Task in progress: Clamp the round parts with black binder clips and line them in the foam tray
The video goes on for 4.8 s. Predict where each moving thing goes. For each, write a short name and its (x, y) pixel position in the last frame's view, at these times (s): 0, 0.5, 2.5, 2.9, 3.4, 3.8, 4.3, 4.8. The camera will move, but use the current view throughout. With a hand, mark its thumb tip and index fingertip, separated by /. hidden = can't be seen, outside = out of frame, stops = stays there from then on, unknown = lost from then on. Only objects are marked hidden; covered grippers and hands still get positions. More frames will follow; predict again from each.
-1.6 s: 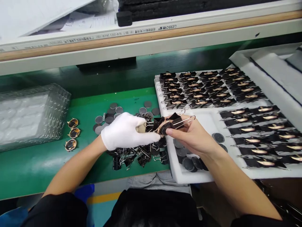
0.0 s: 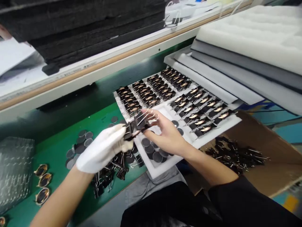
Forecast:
rose-gold watch case: (137, 130) (160, 109) (158, 111) stops
rose-gold watch case: (45, 180) (45, 180) (59, 169) (106, 147) (118, 131) (117, 133) (111, 144) (111, 149)
dark round pad: hidden (175, 123) (129, 140) (114, 141) (123, 129) (122, 132) (117, 143) (118, 149)
black binder clip: (142, 121) (166, 107) hidden (156, 111) stops
black binder clip: (129, 131) (155, 111) (153, 114) stops
black binder clip: hidden hidden hidden hidden hidden (104, 129) (112, 137) (115, 145)
left hand: (128, 127)/(131, 133) (158, 113)/(153, 110) (77, 165)/(53, 154) (114, 142)/(110, 130) (103, 136)/(100, 135) (98, 132)/(97, 133) (101, 135)/(104, 139) (120, 155)/(100, 163)
right hand: (142, 130)/(139, 114) (172, 137)/(166, 128) (125, 142)/(123, 136) (114, 144)/(115, 134) (120, 133)/(121, 125) (119, 133)/(120, 131) (116, 143)/(115, 139) (117, 151)/(115, 146)

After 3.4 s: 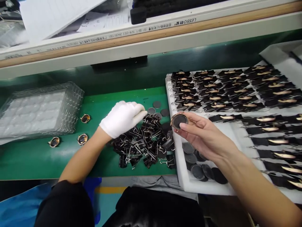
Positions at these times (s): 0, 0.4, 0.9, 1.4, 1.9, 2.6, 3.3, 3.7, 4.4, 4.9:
rose-gold watch case: (179, 121) (178, 124) (174, 134) (171, 140) (183, 122) (200, 112) (166, 142) (176, 132) (194, 147) (190, 149)
dark round pad: (180, 121) (178, 124) (175, 135) (173, 142) (183, 122) (175, 132) (167, 143) (177, 132) (195, 147) (191, 149)
black binder clip: hidden (149, 109) (162, 123) (163, 133) (171, 129) (200, 123) (180, 142) (182, 143) (209, 141) (204, 143)
black binder clip: hidden hidden hidden hidden hidden hidden (157, 138) (168, 123) (183, 151) (183, 153)
left hand: (146, 115)/(141, 112) (143, 109)/(139, 109) (152, 115)/(150, 120) (164, 147)/(141, 142) (163, 136)/(147, 139) (149, 126)/(143, 118) (154, 126)/(151, 126) (163, 135)/(147, 135) (165, 157)/(149, 155) (167, 159)/(150, 156)
right hand: (178, 124)/(176, 115) (177, 123)/(173, 120) (174, 135)/(171, 128) (171, 144)/(169, 136) (182, 121)/(181, 117) (199, 108)/(194, 108) (165, 146)/(163, 139) (174, 135)/(175, 128) (194, 149)/(189, 145) (191, 151)/(186, 149)

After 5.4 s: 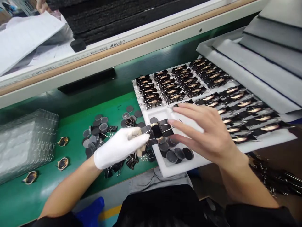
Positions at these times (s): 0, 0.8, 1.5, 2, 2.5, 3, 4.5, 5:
rose-gold watch case: (160, 129) (190, 109) (186, 113) stops
rose-gold watch case: (63, 163) (63, 163) (63, 163) (65, 162) (68, 162) (127, 137) (128, 136) (133, 128)
dark round pad: hidden hidden (192, 134) (172, 135) (152, 135) (131, 135) (138, 136) (141, 127)
black binder clip: (166, 127) (198, 107) (193, 111) stops
black binder clip: (155, 131) (185, 112) hidden hidden hidden (178, 117) stops
left hand: (151, 135)/(142, 147) (185, 116)/(175, 115) (182, 119)/(173, 112) (79, 144)/(72, 141) (82, 161)/(74, 154) (139, 146)/(133, 123) (138, 144)/(116, 147) (135, 143)/(117, 148)
right hand: (177, 132)/(172, 126) (217, 142)/(203, 139) (193, 142)/(186, 133) unknown

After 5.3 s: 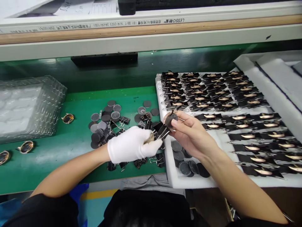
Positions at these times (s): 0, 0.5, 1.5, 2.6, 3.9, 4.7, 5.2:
rose-gold watch case: (170, 121) (179, 118) (169, 140) (182, 138) (222, 134) (216, 134) (216, 134)
dark round pad: (171, 121) (179, 119) (165, 139) (177, 137) hidden hidden hidden
black binder clip: (161, 130) (172, 127) (180, 137) (188, 132) (229, 134) (225, 134) (225, 134)
black binder clip: hidden hidden (149, 129) (165, 141) hidden (206, 135) (206, 135)
left hand: (161, 142)/(141, 145) (151, 133)/(139, 135) (146, 128)/(138, 137) (159, 144)/(144, 147) (209, 135)/(199, 131) (141, 115)/(136, 107) (70, 126)/(60, 116)
right hand: (171, 121)/(170, 117) (177, 117)/(174, 114) (165, 142)/(159, 134) (176, 139)/(170, 131) (196, 160)/(197, 151) (198, 169)/(192, 163) unknown

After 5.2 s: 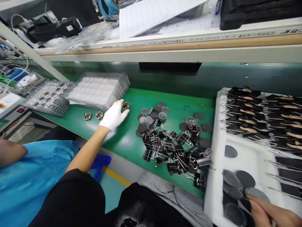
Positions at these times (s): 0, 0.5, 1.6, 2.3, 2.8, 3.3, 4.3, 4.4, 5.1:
rose-gold watch case: (126, 106) (142, 104) (246, 145) (250, 153) (239, 169) (270, 148) (290, 150) (288, 149) (241, 162)
dark round pad: hidden hidden (253, 145) (258, 156) (244, 173) (280, 149) outside outside (273, 161)
black binder clip: hidden hidden (202, 126) (232, 144) (222, 154) (233, 144) (289, 164) (287, 165) hidden
left hand: (127, 110)/(122, 101) (145, 110)/(142, 95) (201, 127)/(191, 121) (220, 139)/(206, 144) (210, 163)/(192, 145) (220, 150)/(196, 143) (191, 142)/(189, 134) (189, 142)/(187, 137) outside/(239, 130)

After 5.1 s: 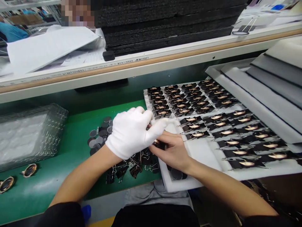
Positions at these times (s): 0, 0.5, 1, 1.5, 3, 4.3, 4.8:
rose-gold watch case: (156, 143) (158, 145) (158, 133) (160, 133) (204, 142) hidden hidden
rose-gold watch case: (30, 170) (30, 170) (30, 170) (30, 170) (30, 170) (30, 170) (71, 164)
rose-gold watch case: (7, 184) (7, 184) (7, 184) (7, 184) (7, 184) (7, 184) (69, 168)
dark round pad: (164, 134) (158, 144) (158, 133) hidden hidden hidden hidden
black binder clip: hidden hidden (167, 137) hidden (213, 141) hidden hidden
black binder clip: hidden hidden (151, 123) (159, 126) (196, 144) hidden hidden
left hand: (163, 119)/(148, 123) (165, 114)/(149, 123) (158, 91)/(150, 112) (165, 90)/(154, 117) (161, 159)/(167, 147) outside (77, 163)/(66, 157)
right hand: (148, 145)/(146, 144) (150, 144)/(148, 146) (152, 136)/(151, 130) (153, 133)/(157, 141) (207, 143)/(203, 142) unknown

